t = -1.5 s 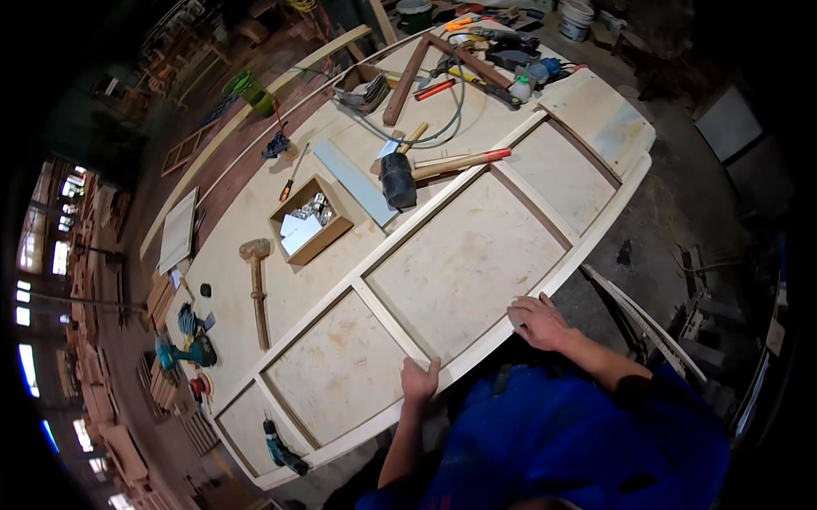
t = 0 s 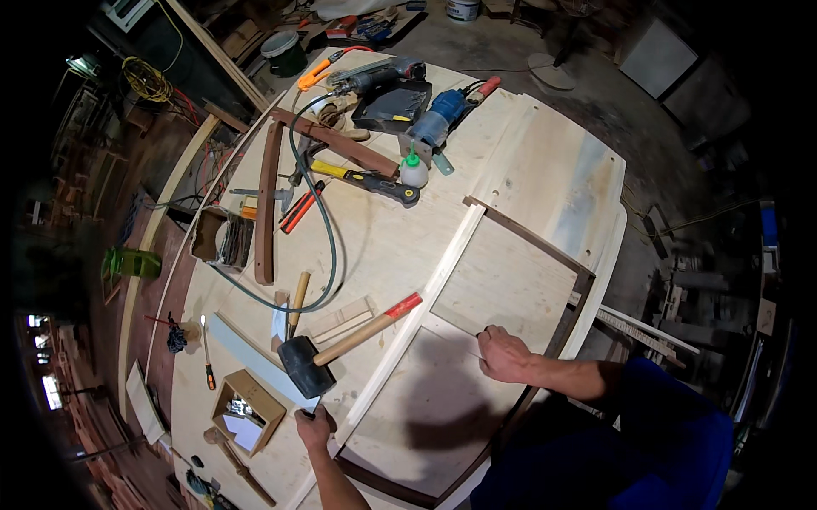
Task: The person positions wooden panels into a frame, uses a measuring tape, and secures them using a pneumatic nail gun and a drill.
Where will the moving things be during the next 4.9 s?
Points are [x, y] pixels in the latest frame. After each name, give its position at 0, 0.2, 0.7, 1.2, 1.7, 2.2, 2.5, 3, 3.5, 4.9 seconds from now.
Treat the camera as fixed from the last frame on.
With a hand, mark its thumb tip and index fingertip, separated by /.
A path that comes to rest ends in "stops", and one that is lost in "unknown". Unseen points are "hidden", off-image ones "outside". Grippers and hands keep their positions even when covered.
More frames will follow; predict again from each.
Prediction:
blue trim router: [438, 120] [438, 120] [438, 120] [434, 126] [418, 139] [423, 135] stops
black plastic tray: [392, 106] [392, 106] [392, 106] [392, 106] [392, 106] [384, 107] [377, 117] [368, 121] stops
left hand: [319, 409]/[309, 412] [319, 407]/[315, 413] [319, 416]/[315, 417] [319, 418]/[315, 419] [321, 421]/[315, 421] [322, 418]/[318, 419] [323, 419]/[319, 420] [323, 417]/[317, 416] [327, 410]/[323, 412] outside
right hand: [485, 358]/[488, 346] [477, 355]/[479, 341] [444, 146]/[461, 143] [416, 125]/[441, 127] [408, 141]/[430, 145] [397, 127]/[399, 122] [392, 128]/[397, 123] [367, 139]/[371, 135] [360, 213]/[352, 197] [362, 495]/[345, 496]

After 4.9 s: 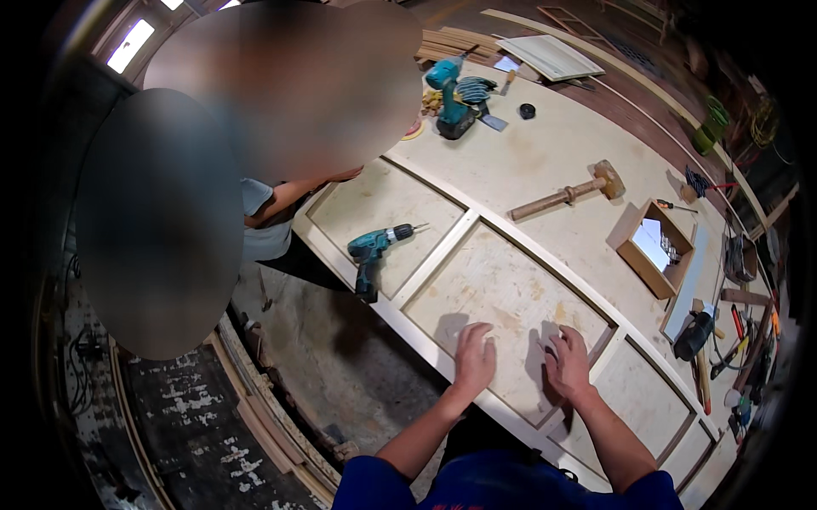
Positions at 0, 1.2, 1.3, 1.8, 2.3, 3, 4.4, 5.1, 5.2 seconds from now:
lavender rectangular panel piece: [650, 249] [650, 249] [650, 249] [650, 249] [650, 249] [650, 249] [571, 249] [580, 249] [588, 247]
left hand: [489, 342]/[489, 329] [242, 356]/[280, 359] [249, 367]/[289, 376] [331, 425]/[397, 441] [505, 426]/[536, 416] [529, 336]/[531, 312] [541, 341]/[539, 318] stops
right hand: [551, 357]/[553, 337] [507, 331]/[530, 318] [506, 332]/[530, 318] [499, 326]/[521, 313] [533, 342]/[541, 331] [611, 292]/[614, 282] [581, 236]/[582, 222] [585, 242]/[591, 230] [590, 238]/[595, 227]

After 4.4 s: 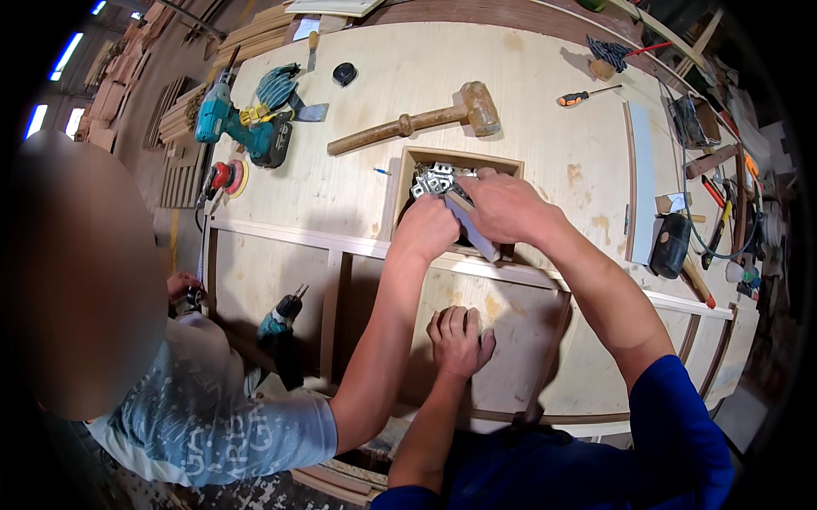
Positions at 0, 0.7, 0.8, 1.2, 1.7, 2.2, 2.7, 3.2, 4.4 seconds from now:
lavender rectangular panel piece: [472, 228] [485, 221] [493, 216] [530, 204] [534, 222] [524, 212] [468, 215] stops
left hand: [489, 332]/[475, 311] [491, 330]/[476, 309] [490, 331]/[475, 310] [487, 330]/[474, 309] [487, 330]/[473, 309] [487, 328]/[473, 308] [485, 327]/[471, 307] [489, 325]/[476, 305] [315, 199]/[314, 205]
right hand: [477, 214]/[472, 187] [485, 218]/[488, 189] [490, 213]/[492, 186] [539, 202]/[537, 179] [544, 220]/[538, 194] [536, 202]/[528, 185] [551, 288]/[550, 274] [546, 301]/[543, 288] [413, 318]/[410, 294]

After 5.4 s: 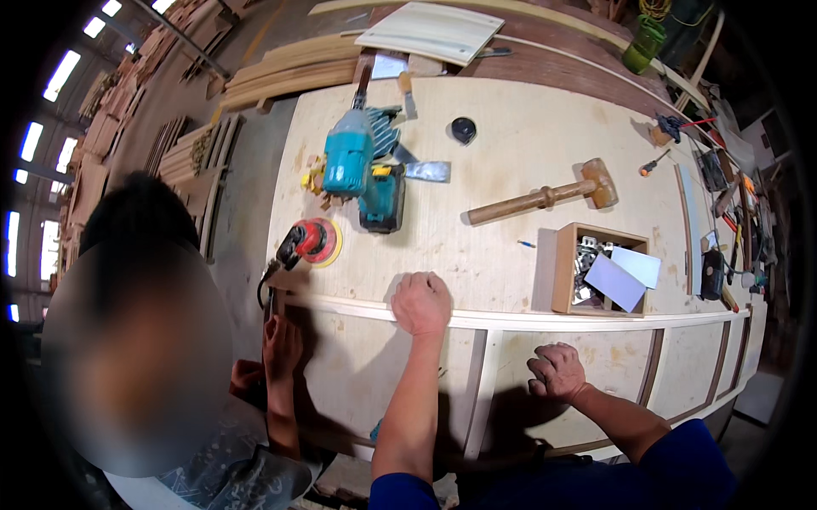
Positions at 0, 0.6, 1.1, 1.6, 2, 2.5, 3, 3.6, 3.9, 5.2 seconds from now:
left hand: [429, 276]/[429, 285] [424, 275]/[423, 285] [425, 275]/[424, 285] [424, 275]/[423, 284] [427, 272]/[425, 281] [435, 272]/[431, 279] [436, 271]/[434, 279] [432, 277]/[431, 283] [426, 276]/[425, 285] [418, 274]/[411, 281]

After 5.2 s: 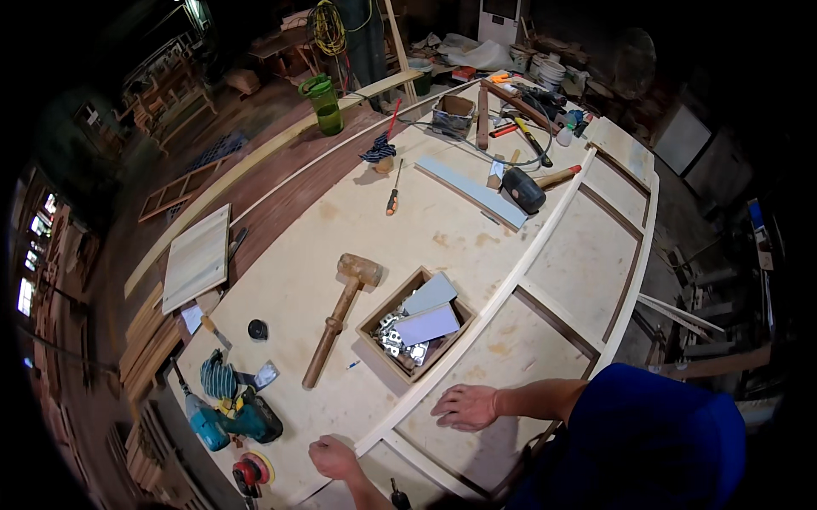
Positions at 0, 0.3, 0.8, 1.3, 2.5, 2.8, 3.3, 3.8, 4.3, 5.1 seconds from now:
left hand: [322, 440]/[325, 446] [325, 428]/[328, 433] [326, 430]/[329, 433] [325, 426]/[327, 429] [326, 427]/[327, 429] [326, 427]/[327, 429] [326, 427]/[327, 429] [326, 427]/[327, 429] [324, 427]/[326, 430] [342, 445]/[332, 445]
right hand: [455, 426]/[440, 422] [458, 419]/[442, 418] [463, 412]/[445, 409] unknown

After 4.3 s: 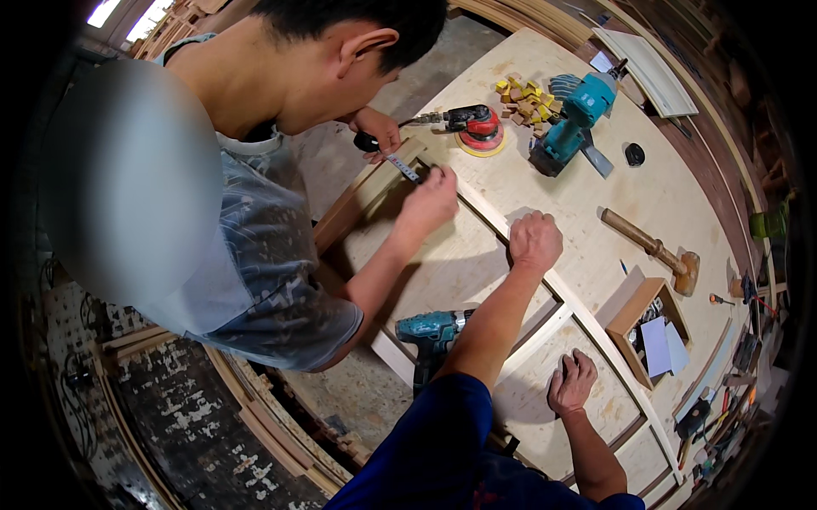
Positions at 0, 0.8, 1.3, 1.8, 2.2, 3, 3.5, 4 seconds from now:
left hand: [553, 229]/[547, 229] [556, 259]/[554, 246] [521, 330]/[536, 305] [515, 320]/[533, 289] [515, 315]/[533, 284] [527, 325]/[538, 305] [526, 331]/[541, 304] [525, 332]/[540, 305]
right hand: [560, 374]/[567, 358] [557, 368]/[563, 354] [553, 419]/[565, 405] [617, 429]/[637, 419] [615, 422]/[637, 411] [613, 428]/[636, 419] [618, 427]/[640, 418] [620, 427]/[641, 418]

